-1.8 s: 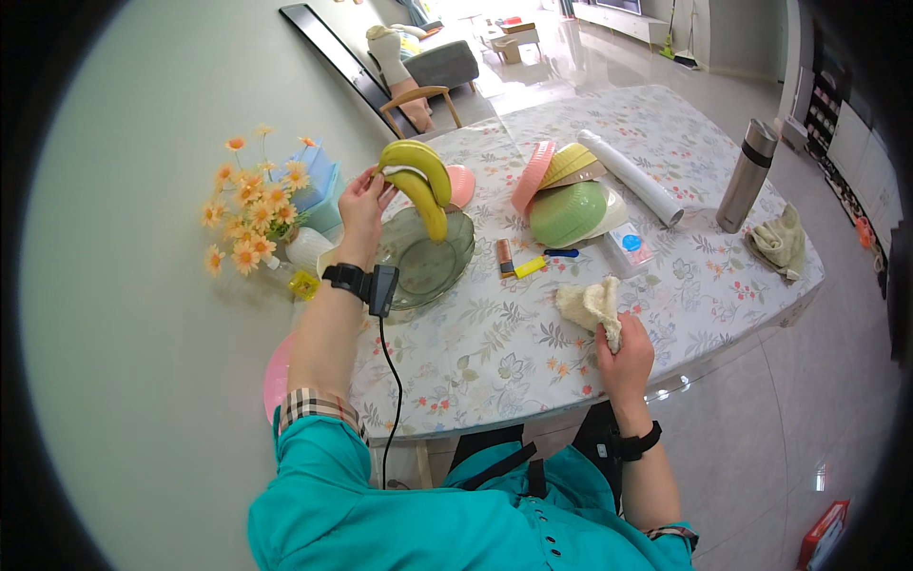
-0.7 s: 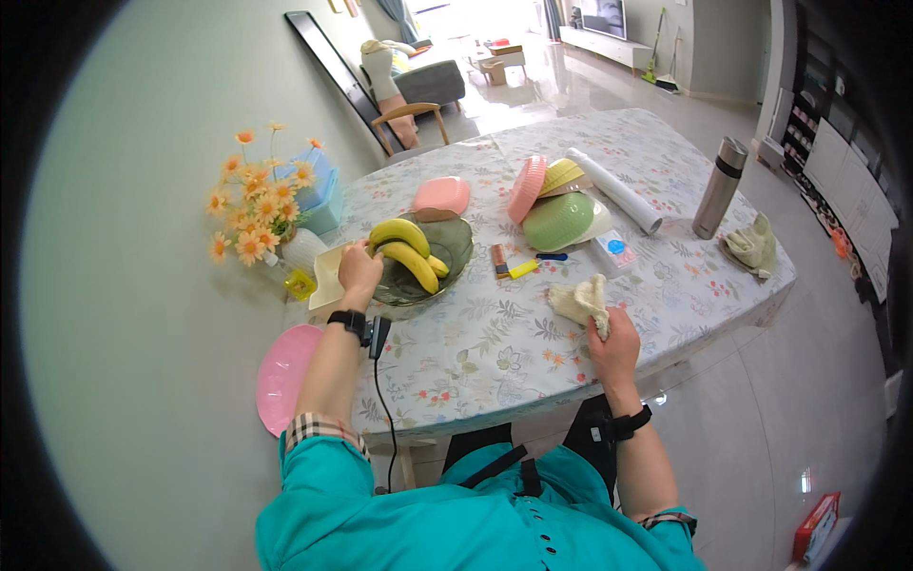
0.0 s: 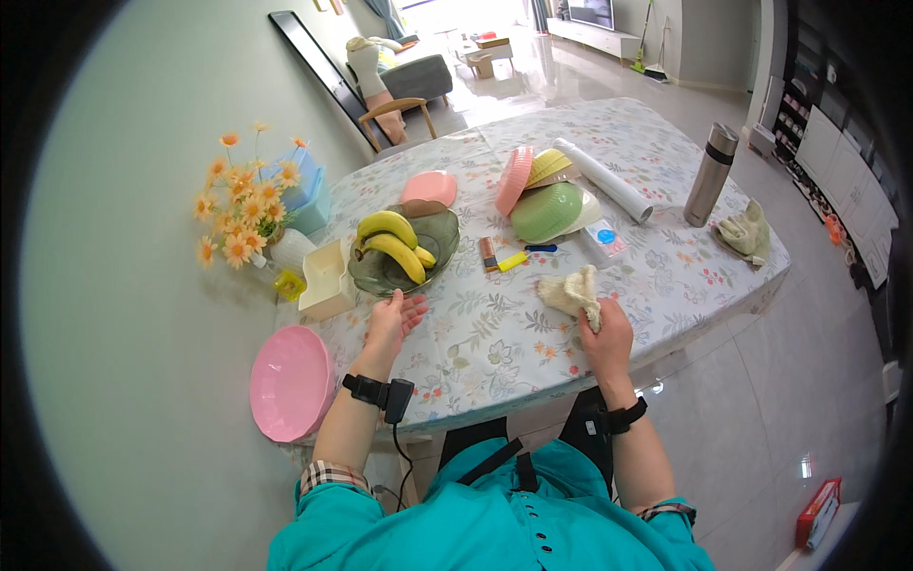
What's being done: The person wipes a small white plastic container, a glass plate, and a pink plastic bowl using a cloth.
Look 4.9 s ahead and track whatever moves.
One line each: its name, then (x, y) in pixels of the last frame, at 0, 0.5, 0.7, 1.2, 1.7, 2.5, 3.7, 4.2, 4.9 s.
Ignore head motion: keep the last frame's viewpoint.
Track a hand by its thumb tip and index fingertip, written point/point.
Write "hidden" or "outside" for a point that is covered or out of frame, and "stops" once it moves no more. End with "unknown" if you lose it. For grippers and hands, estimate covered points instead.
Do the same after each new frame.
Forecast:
cream wiping cloth: (572, 294) (570, 294) (572, 292) (562, 294) (585, 291) (529, 255) (484, 308) (491, 304) (492, 305)
square pink plastic bowl: (514, 180) (514, 180) (513, 175) (479, 174) (471, 238) (497, 301) (484, 278) stops
left hand: (397, 285)/(412, 295) (491, 225)/(480, 218) (525, 201)/(490, 172) (493, 176)/(481, 177) (436, 243)/(453, 238) (478, 284)/(493, 273) (443, 271)/(470, 278) (461, 278)/(479, 275) (447, 274)/(479, 280)
right hand: (584, 313)/(590, 302) (581, 315)/(591, 302) (578, 312)/(589, 303) (580, 312)/(590, 304) (603, 301)/(603, 297) (517, 283)/(525, 260) (478, 357)/(466, 331) (487, 341)/(475, 317) (485, 355)/(476, 328)

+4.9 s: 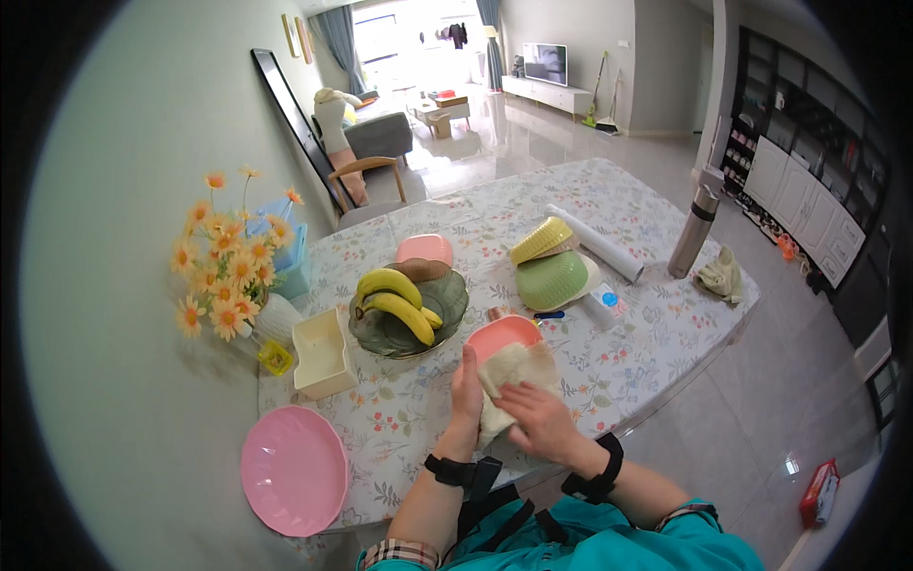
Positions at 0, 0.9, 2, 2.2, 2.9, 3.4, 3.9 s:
cream wiping cloth: (514, 375) (523, 360) (507, 376) (518, 364) (504, 389) (524, 375) (541, 392)
square pink plastic bowl: (504, 345) (529, 369) (531, 368) (553, 375) (509, 364) (517, 349) (512, 381)
left hand: (459, 347)/(486, 350) (482, 355)/(513, 369) (478, 354)/(499, 367) (486, 353)/(511, 366) (458, 351)/(480, 366) (484, 353)/(487, 339) (482, 355)/(495, 354)
right hand: (511, 425)/(500, 399) (519, 376)/(517, 359) (504, 409)/(500, 390) (517, 377)/(512, 360) (499, 428)/(492, 405) (523, 414)/(516, 398) (559, 412)/(551, 403)

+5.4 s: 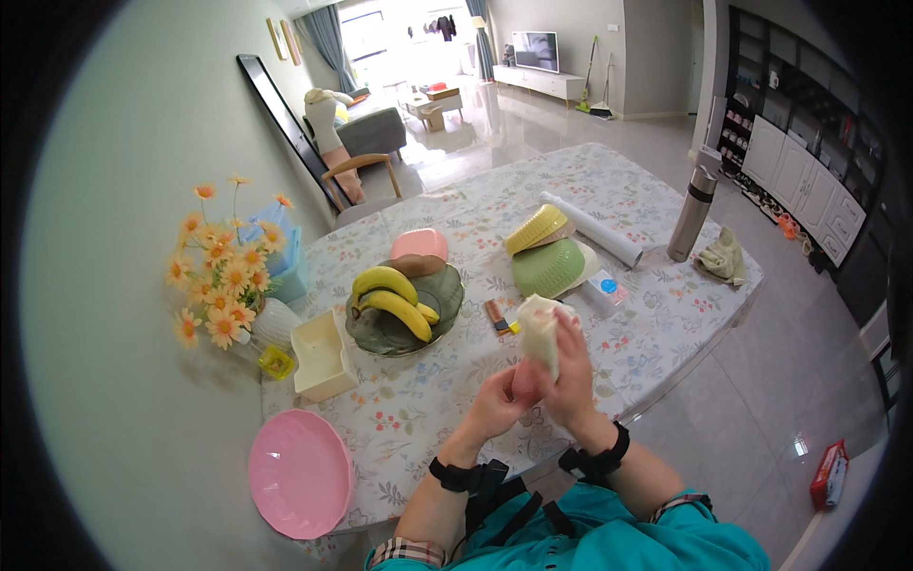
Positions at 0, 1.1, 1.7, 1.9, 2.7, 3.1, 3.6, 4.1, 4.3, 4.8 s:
cream wiping cloth: (541, 330) (502, 353) (542, 326) (514, 355) (526, 319) (555, 329) (513, 366) (529, 370) (562, 346) (505, 355)
square pink plastic bowl: (531, 374) (516, 385) (513, 361) (498, 334) (525, 384) (506, 348) (498, 329) (508, 345) (520, 355) (542, 348)
left hand: (538, 397)/(542, 370) (543, 411)/(542, 389) (521, 370)/(521, 349) (462, 350)/(502, 340) (492, 349)/(518, 339) (461, 344)/(494, 327) (450, 343)/(496, 332) (461, 344)/(509, 332) (478, 347)/(520, 335) (480, 360)/(519, 341)
right hand: (537, 357)/(536, 330) (526, 356)/(531, 354) (543, 336)/(537, 321) (497, 400)/(494, 363) (519, 344)/(517, 324) (556, 337)/(547, 329) (511, 385)/(523, 360) (540, 380)/(545, 358) (578, 344)/(588, 327) (516, 370)/(513, 348)

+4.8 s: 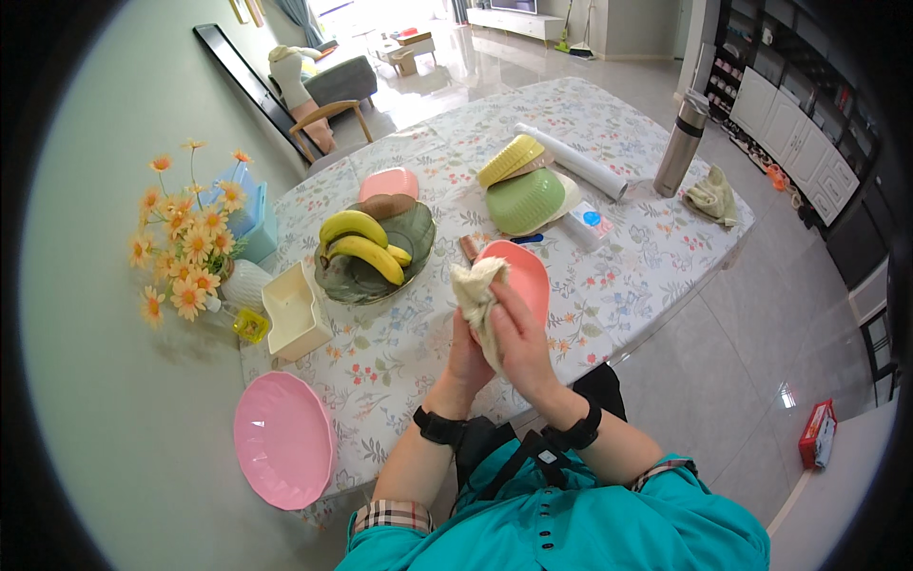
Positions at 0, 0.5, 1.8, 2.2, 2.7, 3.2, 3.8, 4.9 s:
cream wiping cloth: (478, 294) (482, 309) (458, 329) (480, 342) (469, 337) (497, 333) (484, 328) (488, 311)
square pink plastic bowl: (519, 285) (513, 289) (497, 292) (502, 298) (494, 283) (490, 291) (491, 288) (482, 292)
left hand: (452, 302)/(494, 278) (459, 295)/(503, 286) (435, 308)/(478, 297) (439, 295)/(491, 289) (441, 311)/(472, 295) (449, 289)/(483, 280) (443, 292)/(464, 284) (504, 348)/(516, 318)
right hand: (491, 310)/(487, 287) (487, 318)/(479, 302) (467, 373)/(474, 323) (504, 365)/(480, 349) (485, 364)/(475, 328) (517, 346)/(498, 333) (501, 353)/(487, 327) (521, 294)/(521, 284)

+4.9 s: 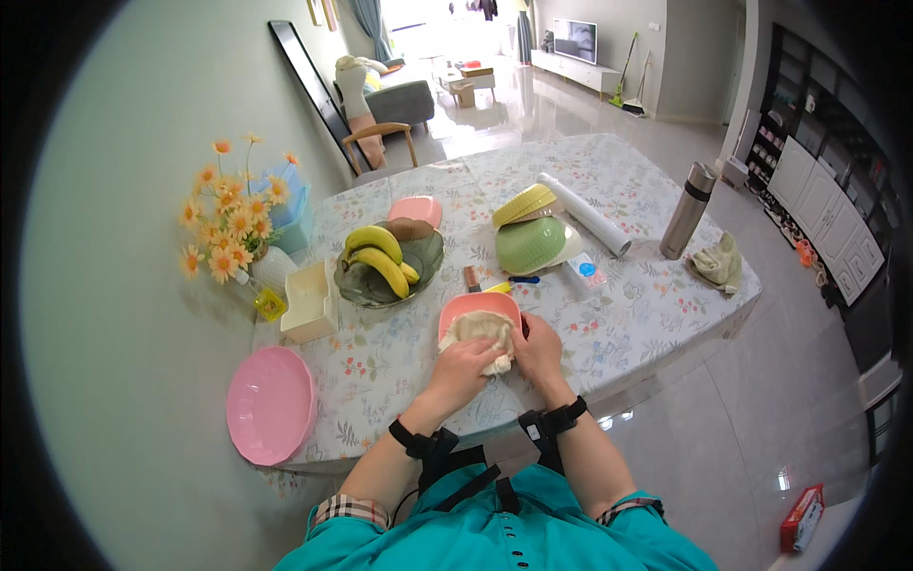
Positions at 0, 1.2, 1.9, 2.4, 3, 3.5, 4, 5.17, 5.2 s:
cream wiping cloth: (479, 337) (496, 307) (493, 308) (488, 334) (545, 326) (483, 303) (537, 341) (523, 301) (522, 305)
square pink plastic bowl: (479, 320) (494, 332) (506, 339) (508, 322) (540, 309) (516, 311) (551, 302) (551, 315) (550, 317)
left hand: (486, 373)/(502, 348) (526, 342)/(529, 317) (496, 343)/(505, 317) (495, 371)/(500, 348) (556, 333)/(553, 320) (496, 287)/(500, 282) (546, 337)/(548, 332) (523, 346)/(535, 315) (524, 350)/(536, 320)
right hand: (513, 328)/(517, 320) (532, 318)/(533, 293) (532, 321)/(528, 295) (542, 320)/(539, 297) (565, 312)/(563, 281) (499, 361)/(547, 287) (550, 322)/(562, 284) (584, 307)/(543, 290) (586, 307)/(544, 291)

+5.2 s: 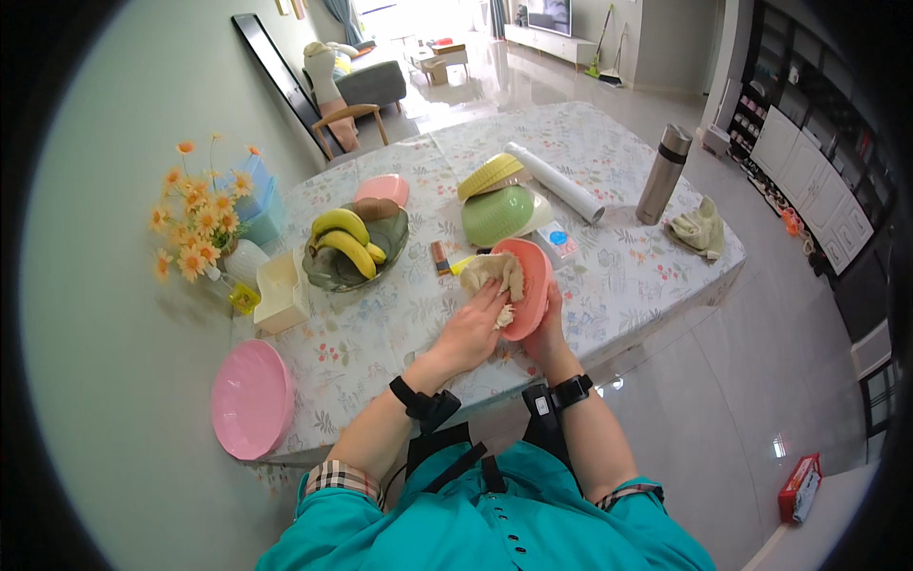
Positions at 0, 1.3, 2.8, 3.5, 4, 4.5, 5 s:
cream wiping cloth: (492, 278) (440, 332) stops
square pink plastic bowl: (522, 288) (426, 269) (266, 290) stops
square pink plastic bowl: (381, 188) (381, 188) (381, 188) (381, 188) (400, 193) (433, 192) (439, 201)
left hand: (496, 324)/(507, 292) (377, 254)/(374, 247) (295, 235)/(281, 214) (405, 187)/(377, 175) (429, 195)/(406, 194) (452, 194)/(401, 163) (404, 175)/(455, 184)
right hand: (557, 277)/(514, 262) (547, 275)/(491, 277) (523, 283)/(481, 290) (505, 304)/(472, 309) (505, 320)/(475, 316) (501, 315)/(471, 312) (508, 296)/(477, 291)

